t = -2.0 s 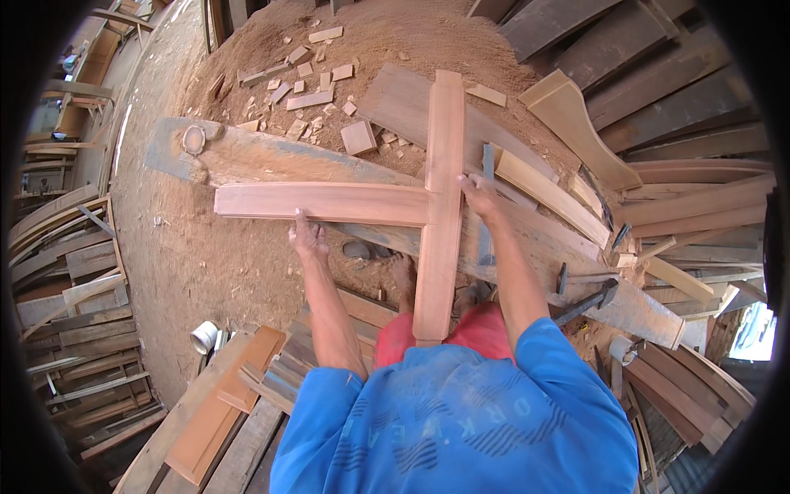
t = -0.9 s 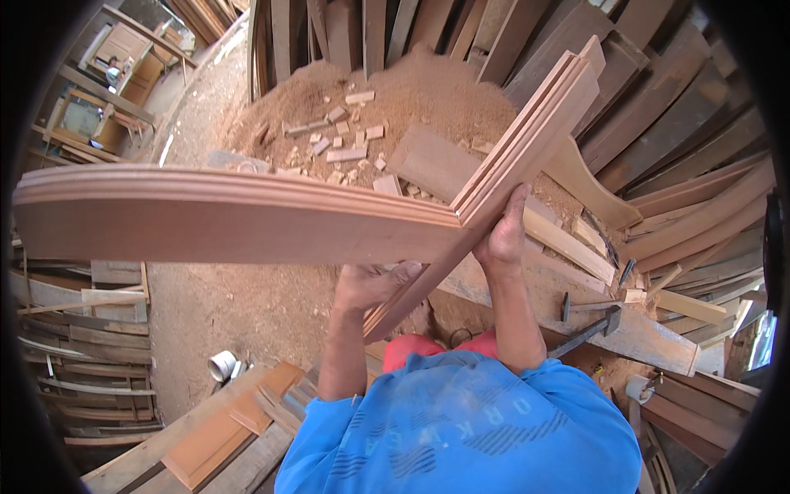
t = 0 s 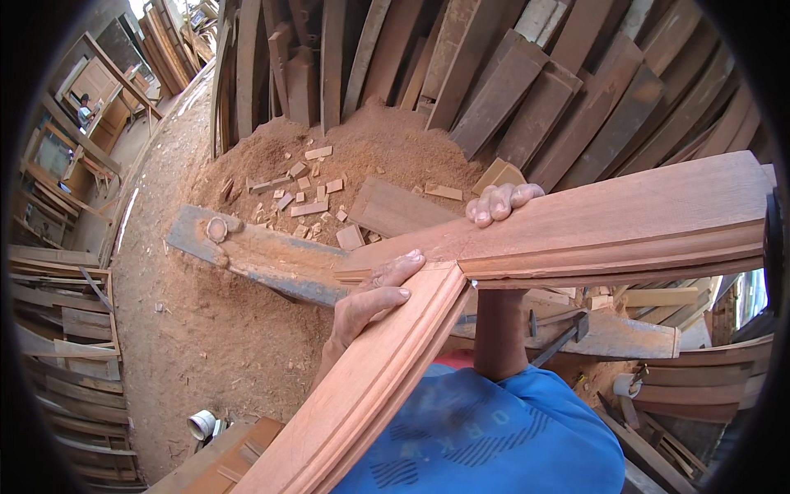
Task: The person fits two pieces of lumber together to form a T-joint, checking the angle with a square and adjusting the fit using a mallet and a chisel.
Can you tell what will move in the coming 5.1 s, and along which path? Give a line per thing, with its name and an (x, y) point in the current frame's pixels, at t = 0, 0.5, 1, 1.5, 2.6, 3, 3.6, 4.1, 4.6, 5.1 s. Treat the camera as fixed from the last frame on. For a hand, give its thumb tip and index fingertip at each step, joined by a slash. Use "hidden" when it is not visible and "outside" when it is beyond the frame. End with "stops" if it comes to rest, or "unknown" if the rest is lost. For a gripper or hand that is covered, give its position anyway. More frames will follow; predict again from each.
T-shaped wooden joint assembly: (447, 257) (429, 278) (431, 290) (428, 286) (393, 275) (398, 272) (412, 287) (409, 300) stops
metal try square: (455, 276) (455, 276) (455, 276) (455, 276) (455, 276) (455, 276) (455, 276) (455, 276) (456, 289) (479, 280)
left hand: (412, 335)/(402, 295) (406, 354)/(400, 324) (400, 371)/(396, 335) (400, 344)/(384, 295) (351, 282)/(349, 256) (386, 288)/(375, 273) (407, 302)/(401, 298) (399, 312)/(391, 319) stops
right hand: (553, 238)/(521, 200) (547, 245)/(526, 223) (550, 258)/(527, 234) (528, 234)/(481, 208) (404, 267)/(422, 245) (416, 249)/(408, 247) (422, 269)/(420, 274) (418, 285)/(424, 296) (461, 319)/(467, 307) (474, 319)/(475, 311)

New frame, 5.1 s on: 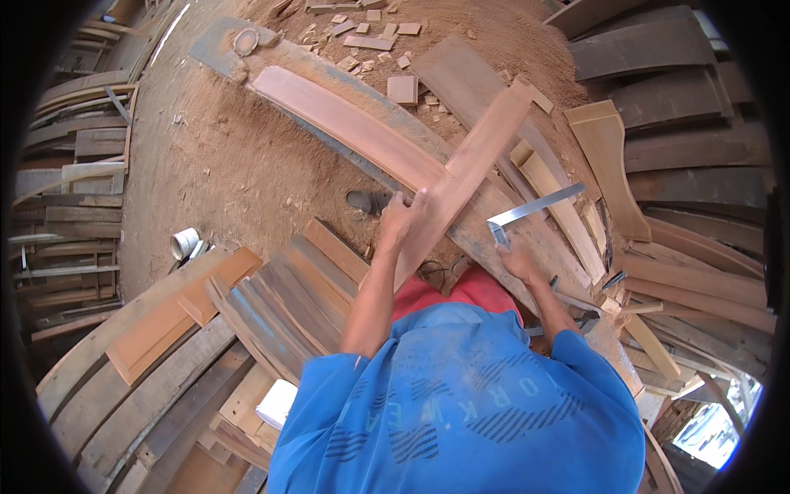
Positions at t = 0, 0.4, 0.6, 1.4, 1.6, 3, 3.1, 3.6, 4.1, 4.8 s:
metal try square: (525, 210) (478, 95) (424, 98) (406, 140) (404, 140) (404, 140) (404, 141) (395, 103) (305, 155) (365, 185)
left hand: (424, 194)/(409, 206) (428, 194)/(413, 198) (428, 195)/(415, 201) (429, 207)/(416, 207) (429, 207)/(416, 209) (427, 207)/(413, 207) (428, 207)/(413, 206) (412, 192)/(390, 180) (318, 196)/(338, 199) (400, 226)/(394, 225)
right hand: (496, 247)/(502, 238) (487, 151)/(485, 144) (473, 132)/(462, 127) (465, 152)/(457, 152) (464, 154)/(457, 155) (463, 155)/(455, 154) (463, 155)/(455, 155) (439, 143)/(424, 139) (449, 155)/(462, 150) (439, 190)/(453, 184)

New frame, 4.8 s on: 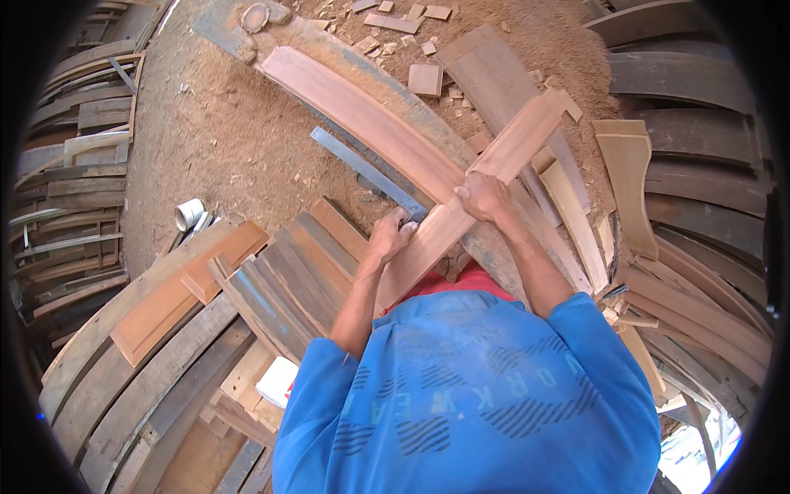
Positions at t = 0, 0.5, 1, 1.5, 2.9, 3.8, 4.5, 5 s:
metal try square: (380, 182) (389, 172) (388, 172) (463, 191) (523, 236) stops
wooden-handled hammer: (563, 310) (563, 310) (563, 310) (563, 310) (578, 292) (483, 256) (461, 215) (497, 224)
left hand: (413, 226)/(406, 222) (422, 219)/(416, 218) (422, 220)/(417, 218) (456, 233)/(440, 228) (440, 158)/(438, 136) (438, 149)/(440, 127) (439, 147)/(438, 125) (440, 144)/(438, 120)
right hand: (457, 194)/(472, 188) (460, 190)/(472, 187) (461, 193)/(473, 190) (482, 230)/(476, 226) (566, 291)/(582, 283) (465, 258)/(473, 240) (461, 230)/(471, 227) (482, 232)/(492, 228)

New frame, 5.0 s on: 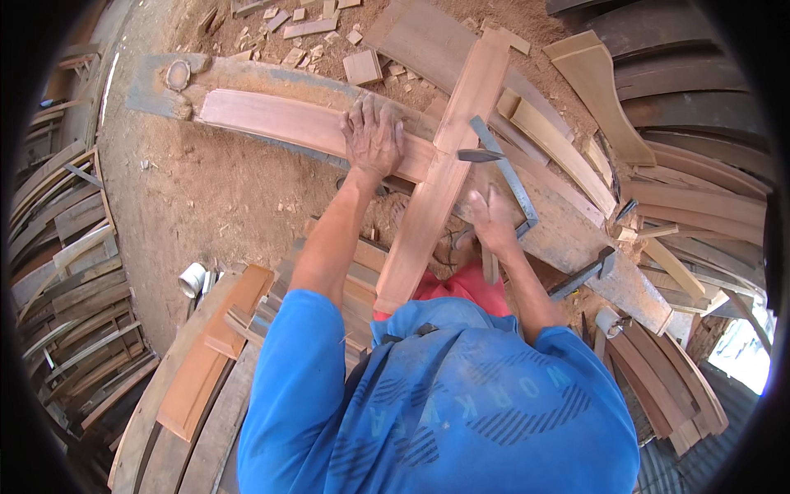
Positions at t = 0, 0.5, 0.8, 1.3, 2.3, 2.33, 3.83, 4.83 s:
wooden-handled hammer: (483, 183) (562, 219) (561, 222) hidden hidden hidden (562, 230) (562, 230)
small wooden block: (362, 67) (362, 67) (362, 67) (362, 67) (363, 70) (362, 69) (496, 190) (495, 196)
left hand: (398, 124)/(387, 102) (419, 172)/(384, 182) (423, 172)/(380, 177) (429, 178)/(392, 185) (434, 188)/(400, 196) (434, 189)/(401, 196) (419, 181)/(399, 199) (399, 185)/(396, 195)
right hand: (472, 196)/(481, 189) (552, 233)/(567, 222) (556, 236)/(572, 223) (432, 94)/(435, 88) (368, 64)/(376, 50) (362, 59)/(369, 44) (506, 214)/(499, 207) (505, 213)/(498, 201)

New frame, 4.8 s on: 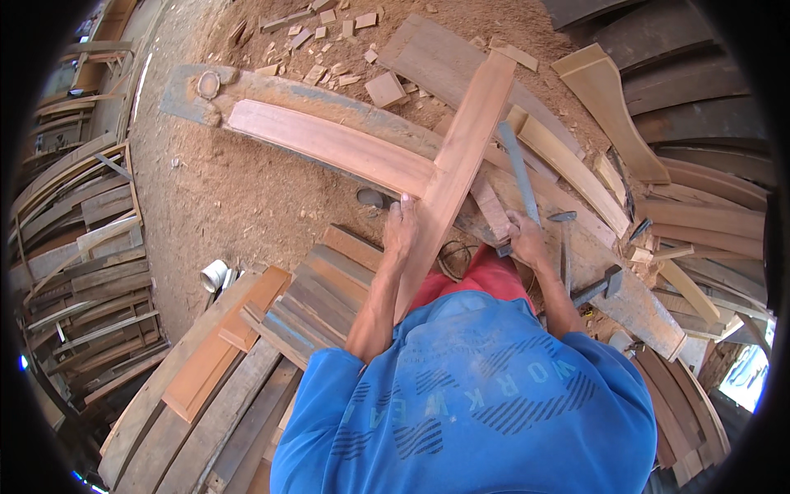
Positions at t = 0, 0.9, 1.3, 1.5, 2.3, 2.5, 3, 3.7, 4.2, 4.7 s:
wooden-handled hammer: (565, 245) (565, 245) (564, 233) (565, 238) (470, 222) (471, 225) (461, 197) (448, 189) (449, 190) (459, 188)
small wooden block: (490, 207) (467, 219) (460, 225) stops
left hand: (405, 196)/(405, 206) (417, 193)/(410, 200) (429, 191)/(413, 196) (426, 188)/(409, 197) (413, 139)/(402, 130) (411, 138)/(401, 130) stops
right hand: (508, 226)/(503, 215) (481, 226)/(482, 219) (550, 234)/(561, 220) (560, 253)/(576, 238) (464, 228)/(480, 223) (463, 229)/(478, 232) (463, 227)/(476, 210) (460, 218)/(473, 206) (458, 222)/(474, 213) (463, 219)/(480, 209)

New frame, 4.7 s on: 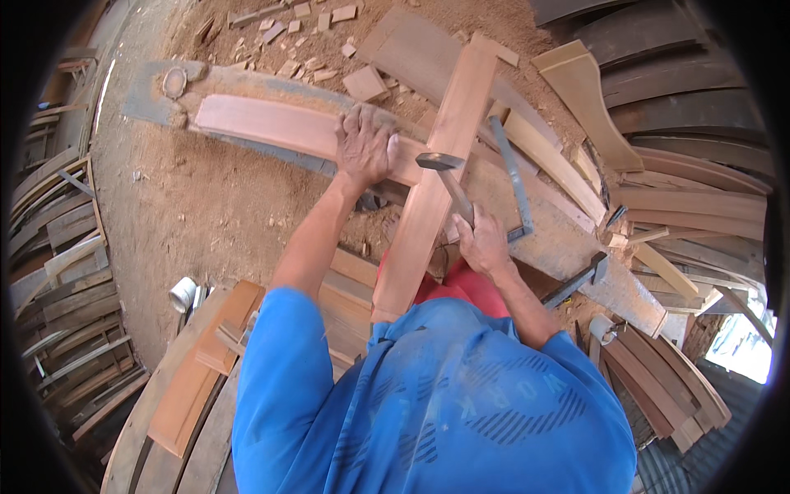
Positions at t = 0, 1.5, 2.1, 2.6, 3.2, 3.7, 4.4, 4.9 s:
wooden-handled hammer: (453, 188) (483, 187) (463, 194) (481, 208) (518, 194) (553, 227) (560, 215) (560, 215)
left hand: (395, 143)/(387, 129) (396, 144)/(385, 125) (389, 150)/(387, 125) (389, 151)/(385, 129) (400, 155)/(391, 126) (417, 164)/(404, 131) (403, 174)/(394, 181) (415, 180)/(394, 174)
right hand: (457, 219)/(472, 209) (476, 220)/(487, 217) (469, 230)/(480, 219) (455, 228)/(465, 214) (512, 225)/(518, 222) (539, 254)/(557, 248) (457, 112)/(455, 118) (465, 103)/(448, 115)

